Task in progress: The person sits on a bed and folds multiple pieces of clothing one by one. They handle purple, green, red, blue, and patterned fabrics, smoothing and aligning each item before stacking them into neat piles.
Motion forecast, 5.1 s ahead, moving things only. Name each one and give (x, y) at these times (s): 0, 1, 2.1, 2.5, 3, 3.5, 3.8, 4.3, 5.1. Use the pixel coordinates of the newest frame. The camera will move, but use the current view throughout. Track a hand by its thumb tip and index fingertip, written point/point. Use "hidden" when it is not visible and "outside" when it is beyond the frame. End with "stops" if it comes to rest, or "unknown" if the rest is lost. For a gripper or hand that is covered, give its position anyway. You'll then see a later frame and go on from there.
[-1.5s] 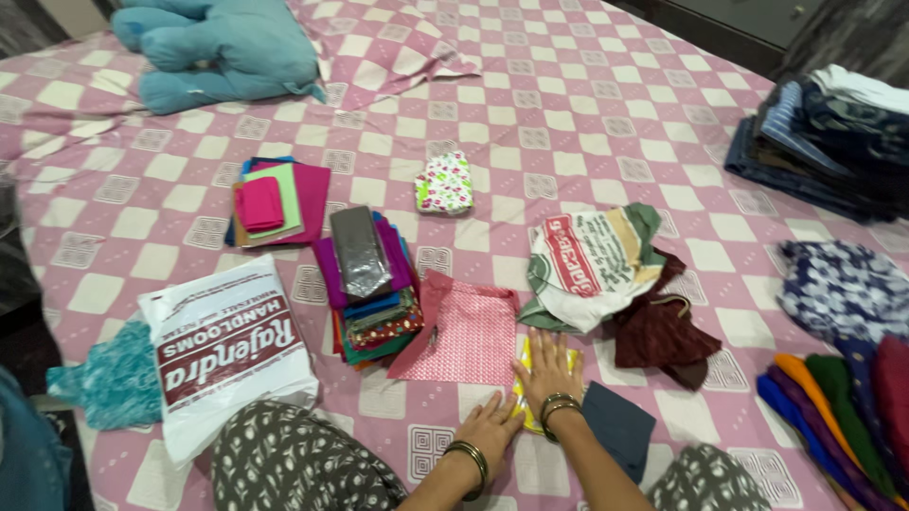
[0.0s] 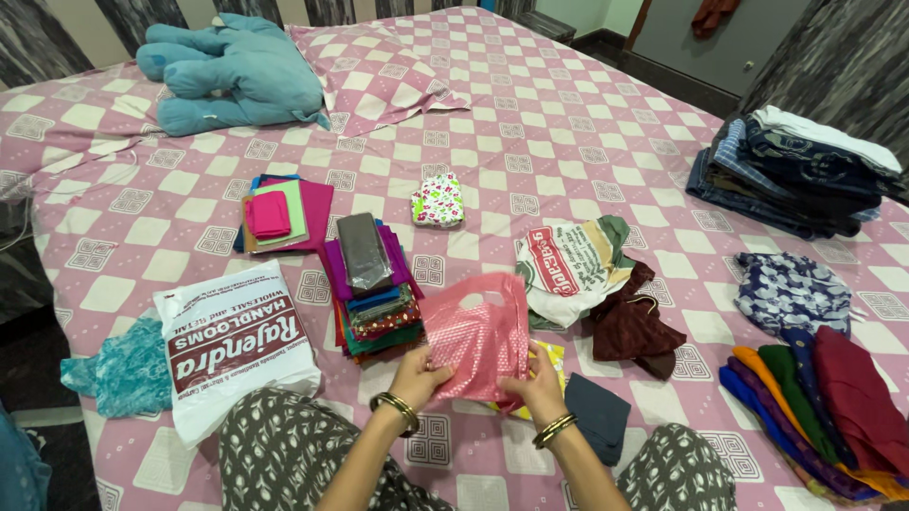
pink patterned plastic bag: (476, 341) (476, 413) (490, 343) (458, 340) (495, 381) (495, 383) (495, 397) (505, 381) (495, 412)
left hand: (455, 365)/(456, 351) (432, 418)/(434, 403) (429, 350)/(433, 336) (458, 339)/(461, 327) (472, 364)/(471, 347) (465, 371)/(462, 305) (465, 356)/(464, 351) (471, 360)/(455, 321) (452, 378)/(439, 356)
right hand: (506, 381)/(520, 344) (530, 395)/(536, 392) (547, 362)/(546, 344) (474, 413)/(481, 386) (518, 372)/(515, 368) (523, 375)/(531, 355) (525, 379)/(521, 370) (533, 359)/(558, 362) (538, 397)/(526, 391)

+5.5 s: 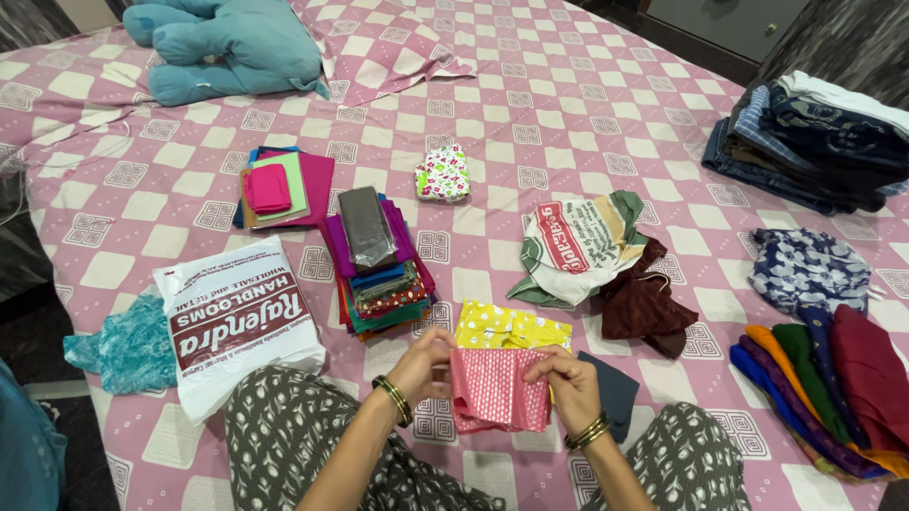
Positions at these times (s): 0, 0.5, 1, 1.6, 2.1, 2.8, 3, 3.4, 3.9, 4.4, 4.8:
pink patterned plastic bag: (498, 387) (449, 392) (410, 359) (515, 348) (536, 353) (551, 348) (549, 345) (523, 342) (383, 319) (375, 317) (347, 342)
yellow polka-dot bag: (513, 331) (513, 331) (511, 345) (557, 370) (565, 376) (527, 336) (527, 336) (505, 366) (382, 354) (373, 357) (336, 384)
white Rajendra Handlooms bag: (237, 325) (237, 325) (237, 325) (237, 325) (237, 325) (237, 325) (237, 325) (237, 325) (227, 320) (236, 292) (251, 328)
left hand: (450, 355)/(457, 353) (418, 374)/(418, 367) (380, 362)/(388, 346) (492, 360)/(492, 333) (529, 382)/(512, 355) (510, 380)/(505, 379) (527, 364)/(508, 368) (500, 349)/(481, 330) (251, 373)/(246, 350) (212, 316)/(212, 306) (182, 344)/(199, 331)
right hand: (544, 374)/(529, 377) (520, 389)/(512, 383) (483, 366)/(487, 333) (539, 384)/(548, 378) (551, 378)/(576, 383) (527, 380)/(532, 346) (534, 380)/(530, 345) (513, 353)/(534, 329) (385, 325)/(382, 318) (383, 316)/(377, 314) (349, 346)/(356, 290)

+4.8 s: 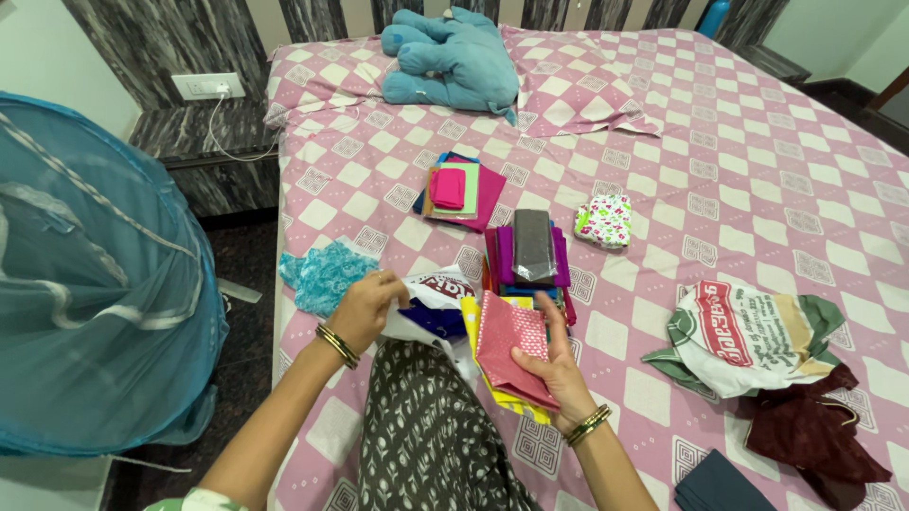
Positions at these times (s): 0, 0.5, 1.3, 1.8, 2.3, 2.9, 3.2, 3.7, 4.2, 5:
pink patterned plastic bag: (514, 348) (450, 369) (442, 334) hidden hidden hidden hidden hidden hidden hidden
yellow polka-dot bag: (494, 380) (448, 400) (443, 366) hidden hidden hidden hidden hidden hidden hidden
white Rajendra Handlooms bag: (433, 305) (424, 301) (416, 290) (429, 290) (410, 248) (395, 292) (395, 286) (397, 302) stops
green and white printed bag: (748, 336) (748, 336) (748, 336) (748, 336) (748, 336) (748, 336) (748, 336) (748, 336) (748, 336) (697, 347)
maroon blouse: (812, 436) (812, 436) (812, 436) (812, 436) (812, 436) (812, 436) (812, 436) (812, 436) (812, 436) (800, 413)
left hand: (389, 299)/(404, 293) (397, 335)/(413, 305) (404, 349)/(429, 296) (405, 346)/(438, 298) (354, 289)/(397, 254) (383, 289)/(388, 283) (430, 323)/(433, 320) (470, 361)/(440, 345) (586, 405)/(560, 386) (651, 417)/(653, 416)
right hand: (518, 352)/(534, 306) (458, 376)/(446, 350) (458, 341)/(450, 318) (421, 302)/(410, 295) (405, 241)/(397, 231) (416, 356)/(405, 355) (482, 341)/(470, 335) (522, 390)/(516, 379) (694, 442)/(710, 417) (787, 492)/(785, 456)

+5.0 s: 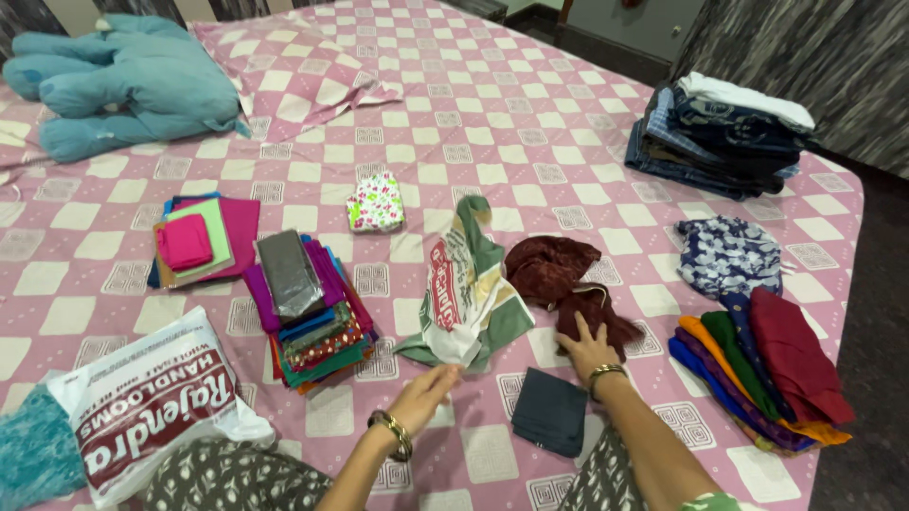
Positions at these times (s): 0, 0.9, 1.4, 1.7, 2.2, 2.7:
green and white printed bag: (466, 291) (456, 316) stops
maroon blouse: (571, 294) (466, 395) (492, 378) (463, 411) (430, 420) (434, 411)
left hand: (453, 374)/(462, 366) (397, 438)/(428, 400) (316, 354)/(353, 346) (345, 394)/(329, 360) (438, 326)/(451, 329) (472, 341)/(484, 335)
right hand: (575, 365)/(567, 337) (528, 351)/(518, 350) (615, 259)/(649, 251) (543, 329)/(572, 300) (452, 404)/(457, 391) (491, 368)/(499, 335)

